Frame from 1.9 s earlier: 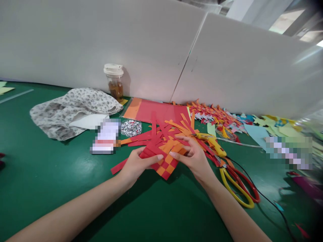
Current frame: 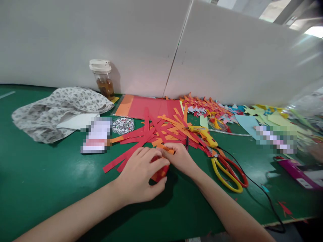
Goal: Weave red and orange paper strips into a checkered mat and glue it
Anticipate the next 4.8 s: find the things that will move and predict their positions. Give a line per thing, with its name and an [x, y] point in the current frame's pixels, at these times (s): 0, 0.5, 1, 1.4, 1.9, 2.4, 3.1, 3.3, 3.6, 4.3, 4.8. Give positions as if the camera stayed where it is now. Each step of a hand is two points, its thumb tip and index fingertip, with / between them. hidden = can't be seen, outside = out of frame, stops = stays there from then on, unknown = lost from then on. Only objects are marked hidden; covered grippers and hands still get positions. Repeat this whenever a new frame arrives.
red and orange woven paper mat: [160, 171] [154, 166] [154, 166] [156, 166] [156, 167] [159, 170] [162, 169] stops
yellow hot glue gun: [204, 134] [204, 134] [204, 134] [204, 134] [204, 134] [204, 134] [200, 132] [201, 131] [201, 132] [207, 124] [199, 127]
left hand: [164, 175]/[168, 164] [150, 154]/[148, 156] [149, 156]/[146, 152] [147, 161]/[148, 148] [147, 155]/[146, 148] [147, 160]/[152, 151] [160, 206]/[165, 175] [158, 181]/[164, 175] [159, 172]/[163, 160] [158, 172]/[152, 149] [158, 172]/[158, 153]
right hand: [157, 149]/[168, 157] [158, 149]/[171, 157] [158, 149]/[171, 158] [162, 149]/[173, 159] [163, 154]/[171, 163] [164, 154]/[169, 164] [193, 133]/[201, 131] [197, 135]/[206, 132] [197, 135]/[206, 129] [208, 129]/[216, 123] [201, 132]/[209, 126]

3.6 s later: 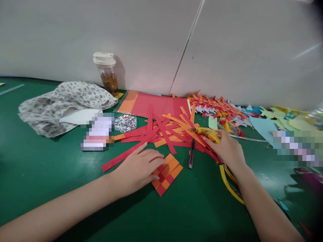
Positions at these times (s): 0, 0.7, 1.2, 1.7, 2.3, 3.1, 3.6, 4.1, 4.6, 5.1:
yellow hot glue gun: [210, 134] [218, 127] [208, 129] [190, 136] [182, 139] [187, 135] [186, 136] [177, 144] stops
left hand: [160, 176]/[166, 164] [159, 177]/[154, 151] [159, 176]/[160, 155] [159, 177]/[159, 154] [159, 175]/[153, 153] [156, 173]/[165, 166] [153, 176]/[166, 171] stops
right hand: [205, 137]/[216, 132] [218, 133]/[229, 126] [210, 135]/[219, 129] [196, 142]/[202, 137] [190, 144]/[195, 141] [192, 143]/[199, 139] [191, 144]/[197, 140] [187, 151]/[188, 146] [186, 151]/[188, 149] [186, 152]/[186, 150]

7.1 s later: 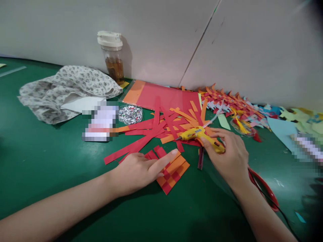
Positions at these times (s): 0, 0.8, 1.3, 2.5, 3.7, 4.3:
left hand: [160, 171]/[173, 153] [162, 172]/[154, 169] [160, 172]/[154, 168] [160, 171]/[152, 169] [161, 172]/[163, 161] [158, 163]/[161, 159]
right hand: [203, 140]/[210, 138] [182, 172]/[175, 167] [181, 172]/[173, 166] [185, 176]/[173, 174] [177, 179]/[166, 174] [198, 141]/[205, 133]

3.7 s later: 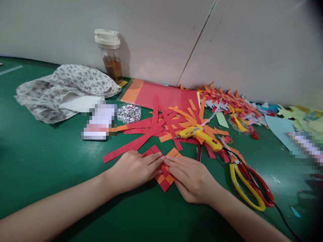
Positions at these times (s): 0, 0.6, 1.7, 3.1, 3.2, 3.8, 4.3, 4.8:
yellow hot glue gun: [198, 134] [198, 135] [189, 136] [198, 134] stops
left hand: [160, 170]/[161, 160] [156, 161]/[159, 157] [145, 154]/[147, 151] [150, 160]/[144, 160] stops
right hand: [175, 176]/[164, 171] [196, 140]/[203, 131] [195, 147]/[203, 138] [194, 143]/[216, 123] unknown

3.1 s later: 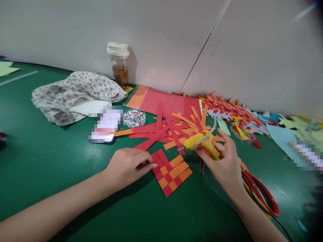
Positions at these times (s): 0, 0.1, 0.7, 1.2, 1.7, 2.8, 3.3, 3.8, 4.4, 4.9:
yellow hot glue gun: [201, 141] [201, 141] [200, 143] [201, 144] [201, 141] [193, 150] [188, 153] [187, 154] [188, 152] [214, 138]
left hand: [155, 164]/[149, 164] [155, 164]/[150, 165] [154, 166]/[150, 166] [154, 165]/[150, 166] [153, 165]/[149, 166] [158, 197]/[159, 189] [160, 203]/[161, 194] [160, 202]/[160, 193] [160, 198]/[161, 189] [176, 202]/[173, 187]

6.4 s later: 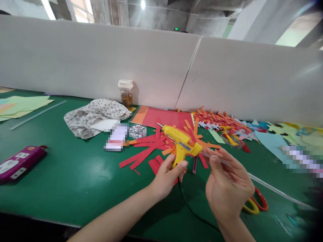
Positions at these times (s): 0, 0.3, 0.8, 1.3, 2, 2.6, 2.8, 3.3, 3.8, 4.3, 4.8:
yellow hot glue gun: [181, 142] [182, 143] [181, 142] [204, 144] [191, 147] [191, 148] [187, 153] [177, 160] [178, 158] [179, 158] [176, 162]
left hand: [188, 160]/[182, 166] [190, 162]/[184, 167] [189, 162]/[185, 167] [204, 190]/[203, 161] [152, 166]/[149, 156] [172, 188]/[175, 174] [188, 210]/[182, 185] [184, 213]/[178, 188] stops
right hand: [210, 155]/[219, 150] [210, 155]/[215, 153] [206, 152]/[211, 144] [191, 151]/[216, 130] [184, 156]/[193, 136] [185, 155]/[193, 135] [184, 160]/[187, 138] [181, 166]/[176, 146] [183, 165]/[179, 143] [181, 164]/[179, 144] [181, 169]/[176, 147]

